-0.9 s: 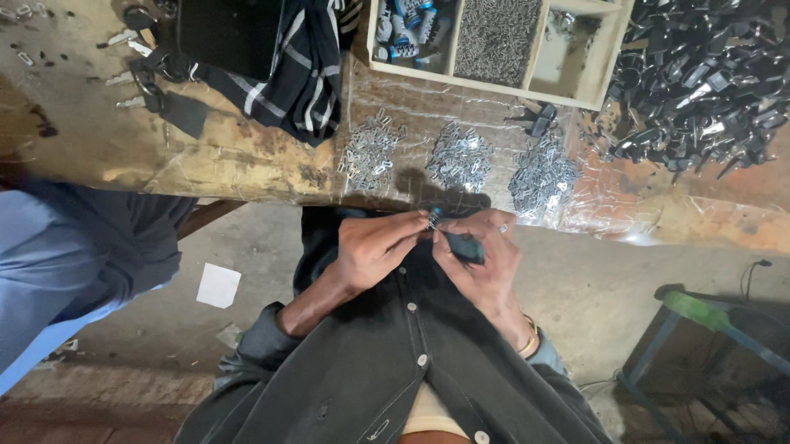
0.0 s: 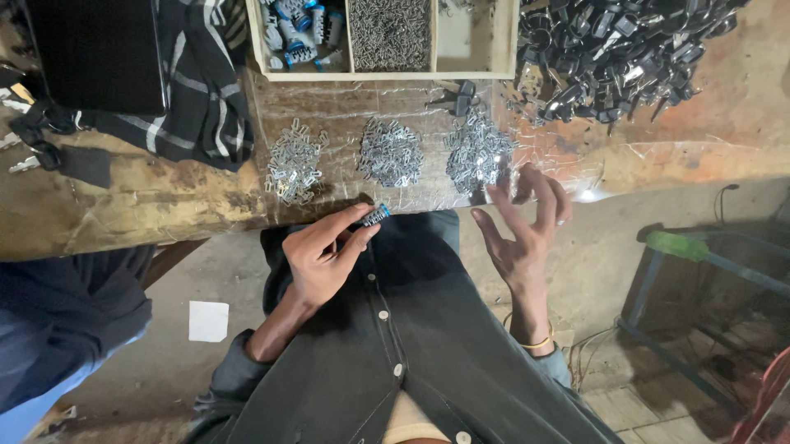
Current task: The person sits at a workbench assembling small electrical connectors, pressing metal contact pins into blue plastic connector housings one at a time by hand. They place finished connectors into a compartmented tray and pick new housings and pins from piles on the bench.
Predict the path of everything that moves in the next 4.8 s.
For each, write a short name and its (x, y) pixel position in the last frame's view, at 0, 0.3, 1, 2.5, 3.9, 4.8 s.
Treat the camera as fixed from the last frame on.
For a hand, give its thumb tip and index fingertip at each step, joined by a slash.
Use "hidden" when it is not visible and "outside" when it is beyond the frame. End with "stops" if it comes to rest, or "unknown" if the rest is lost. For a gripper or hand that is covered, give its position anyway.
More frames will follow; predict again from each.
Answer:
blue and silver connector housing: (377, 215) (377, 213) (391, 208) (376, 210) hidden hidden
black-headed key: (463, 97) (463, 97) (463, 97) (423, 206) (614, 141) hidden
small metal contact pin: hidden (479, 212) (396, 216) hidden hidden hidden
left hand: (372, 228)/(360, 203) (371, 227)/(362, 200) (377, 228)/(380, 213) (371, 220)/(365, 202) (297, 8)/outside (382, 36)/(380, 4)
right hand: (474, 213)/(492, 189) (479, 213)/(487, 209) (395, 226)/(406, 211) (389, 215)/(388, 197) (590, 116)/(601, 107) (626, 127)/(629, 132)

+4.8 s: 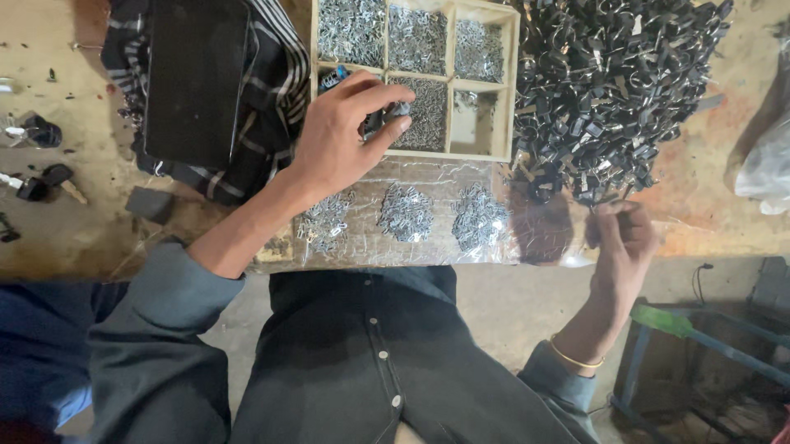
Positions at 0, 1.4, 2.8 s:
blue and silver connector housing: (396, 111) (408, 108) (404, 129)
left hand: (406, 122)/(407, 100) (404, 122)/(409, 96) (404, 142)/(399, 124)
right hand: (602, 206)/(605, 210) (463, 148)/(465, 133) (420, 128)/(417, 115)

